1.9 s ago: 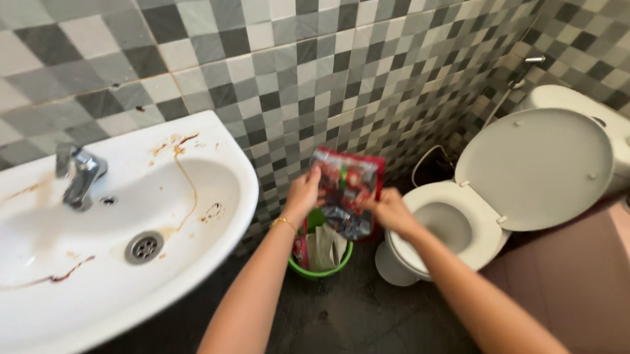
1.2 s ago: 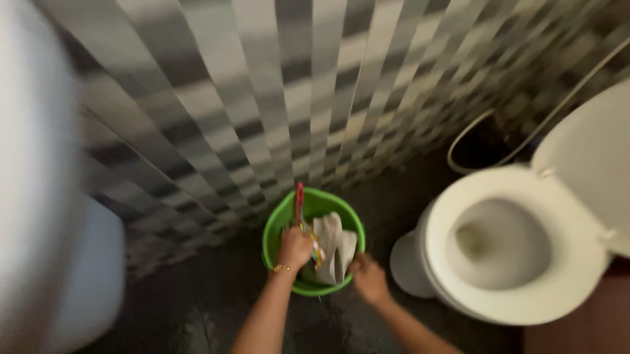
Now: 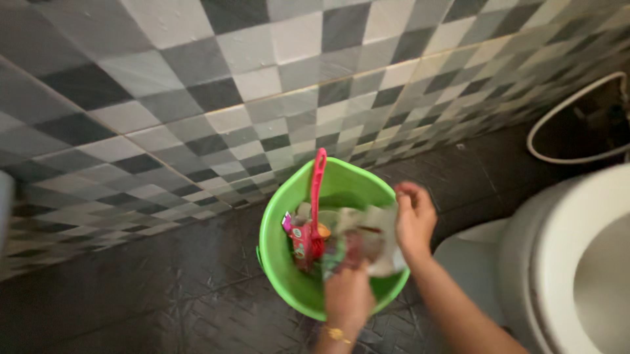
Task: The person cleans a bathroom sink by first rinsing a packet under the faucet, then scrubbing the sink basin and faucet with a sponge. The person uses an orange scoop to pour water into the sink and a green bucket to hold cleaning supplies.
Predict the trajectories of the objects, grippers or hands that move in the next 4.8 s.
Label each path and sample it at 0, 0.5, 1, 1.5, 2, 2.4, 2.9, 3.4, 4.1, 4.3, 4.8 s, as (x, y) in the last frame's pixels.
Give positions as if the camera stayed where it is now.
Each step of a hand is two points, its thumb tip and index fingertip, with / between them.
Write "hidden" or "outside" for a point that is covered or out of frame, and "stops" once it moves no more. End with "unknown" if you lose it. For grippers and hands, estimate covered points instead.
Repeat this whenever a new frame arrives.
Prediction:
white cloth: (376, 239) (372, 258) (410, 226) (410, 226) (410, 226) (410, 226) (410, 226) (410, 226) hidden hidden hidden
orange scrub brush: (323, 231) (323, 231) (329, 221) (334, 212) (358, 203) (395, 191) hidden hidden hidden hidden hidden
red long-handled brush: (316, 197) (316, 197) (316, 197) (286, 227) (374, 224) (374, 224) (374, 224) (374, 224) (374, 224) hidden hidden
left hand: (360, 285)/(364, 265) (333, 253)/(338, 246) (332, 235)/(330, 236) (332, 216)/(332, 217) (360, 199)/(352, 192) (393, 149)/(396, 155) unknown
right hand: (401, 194)/(398, 188) (363, 213)/(362, 202) (377, 229)/(370, 204) (390, 218)/(387, 194) (422, 181)/(425, 166) (392, 178)/(390, 136) unknown

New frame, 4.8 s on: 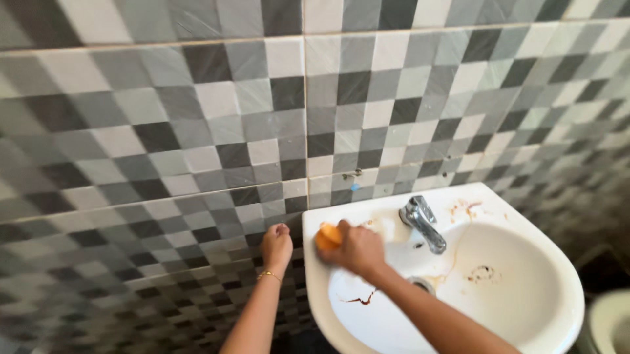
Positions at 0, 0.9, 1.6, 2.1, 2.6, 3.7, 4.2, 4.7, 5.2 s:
orange scrub brush: (333, 239) (360, 206) (328, 215) (364, 210) (362, 205) (376, 211) (345, 216) (307, 267) (312, 265)
left hand: (284, 225)/(284, 226) (301, 227)/(298, 227) (307, 227)/(305, 225) (304, 227)/(302, 227) (303, 225)/(302, 225) (305, 226)/(303, 223) (299, 233)/(301, 229) (294, 241)/(301, 238) (284, 237)/(304, 245)
right hand: (325, 242)/(346, 226) (344, 212)/(366, 207) (323, 221)/(338, 215) (358, 212)/(372, 213) (361, 209)/(369, 207) (378, 215)/(384, 215) (340, 215)/(355, 213) (312, 284)/(319, 264) (316, 279)/(318, 255)

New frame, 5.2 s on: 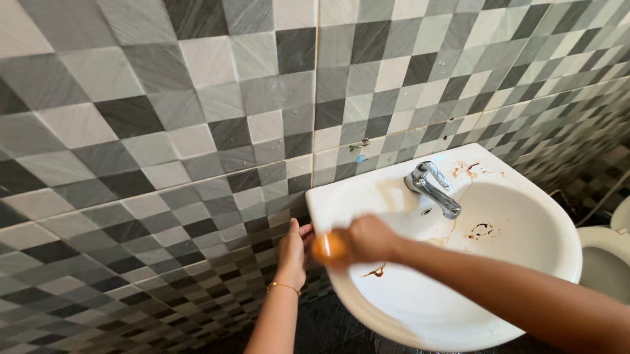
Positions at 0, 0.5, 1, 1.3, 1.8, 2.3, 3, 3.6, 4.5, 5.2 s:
orange scrub brush: (332, 248) (340, 191) (321, 192) (367, 176) (348, 216) (394, 290) (439, 271) (457, 279) (435, 266) (382, 257)
left hand: (292, 222)/(312, 227) (303, 214)/(305, 213) (322, 208)/(315, 198) (321, 209)/(315, 199) (320, 209)/(315, 199) (321, 210)/(317, 201) (330, 247)/(315, 232) (337, 270)/(313, 260) (337, 259)/(310, 257) (340, 246)/(317, 258)
right hand: (338, 262)/(335, 235) (337, 195)/(352, 190) (325, 201)/(339, 196) (361, 183)/(376, 179) (348, 220)/(367, 214) (393, 298)/(407, 291) (428, 277)/(438, 269) (445, 285)/(453, 266) (426, 276)/(432, 266) (377, 270)/(386, 264)

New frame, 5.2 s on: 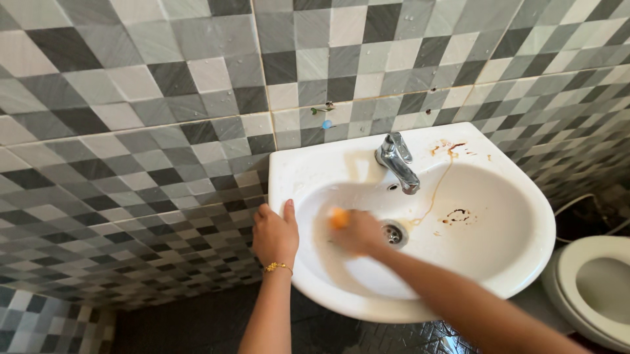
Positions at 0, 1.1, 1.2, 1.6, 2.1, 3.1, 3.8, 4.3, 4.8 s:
orange scrub brush: (342, 222) (321, 221) (340, 209) (334, 216) (318, 243) (314, 181) (408, 213) (399, 207) (352, 219)
left hand: (290, 202)/(270, 212) (283, 202)/(274, 210) (283, 203)/(273, 213) (281, 200)/(272, 210) (271, 201)/(276, 206) (295, 198)/(269, 192) (292, 200)/(265, 196) stops
right hand: (332, 233)/(346, 230) (315, 233)/(329, 222) (333, 230)/(342, 219) (326, 224)/(342, 219) (312, 252)/(321, 243) (320, 190)/(325, 183) (405, 223)/(400, 214) (401, 223)/(399, 218) (352, 231)/(349, 226)

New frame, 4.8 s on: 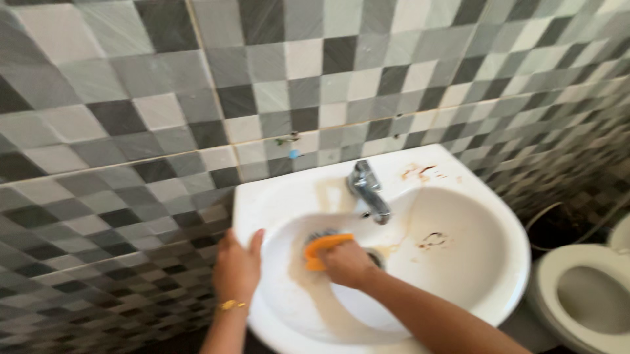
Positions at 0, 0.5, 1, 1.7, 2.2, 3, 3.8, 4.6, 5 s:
orange scrub brush: (326, 250) (341, 279) (384, 276) (324, 309) (394, 305) (297, 326) (294, 335) (425, 317) (520, 226)
left hand: (261, 235)/(231, 237) (263, 230)/(235, 234) (262, 230)/(236, 234) (265, 232)/(238, 235) (264, 228)/(241, 235) (264, 269)/(242, 264) (268, 286)/(239, 285) (265, 293)/(225, 297) (258, 305)/(217, 309)
right hand: (326, 263)/(323, 258) (346, 294)/(350, 280) (382, 293)/(390, 281) (336, 317)/(354, 300) (370, 306)/(381, 284) (288, 345)/(311, 339) (284, 350)/(313, 346) (427, 338)/(441, 328) (522, 244)/(530, 233)

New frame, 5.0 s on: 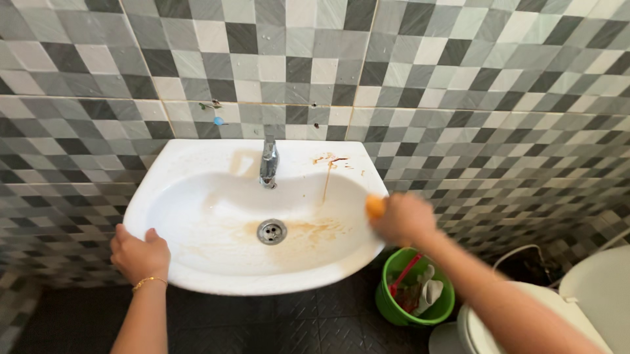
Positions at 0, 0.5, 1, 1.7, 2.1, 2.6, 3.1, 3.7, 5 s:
orange scrub brush: (378, 209) (379, 209) (378, 212) (352, 144) (343, 145) (348, 149) (348, 141) (290, 168) (353, 152)
left hand: (153, 233)/(117, 228) (153, 234)/(119, 227) (155, 220)/(125, 199) (179, 209)/(142, 194) (185, 202)/(139, 172) (189, 202)/(144, 167) stops
right hand: (373, 223)/(388, 218) (372, 217)/(388, 211) (371, 223)/(382, 207) (337, 148)/(350, 149) (334, 147)/(345, 151) (328, 140)/(348, 148) (338, 142)/(357, 150) (276, 159)/(296, 167) (342, 155)/(360, 152)

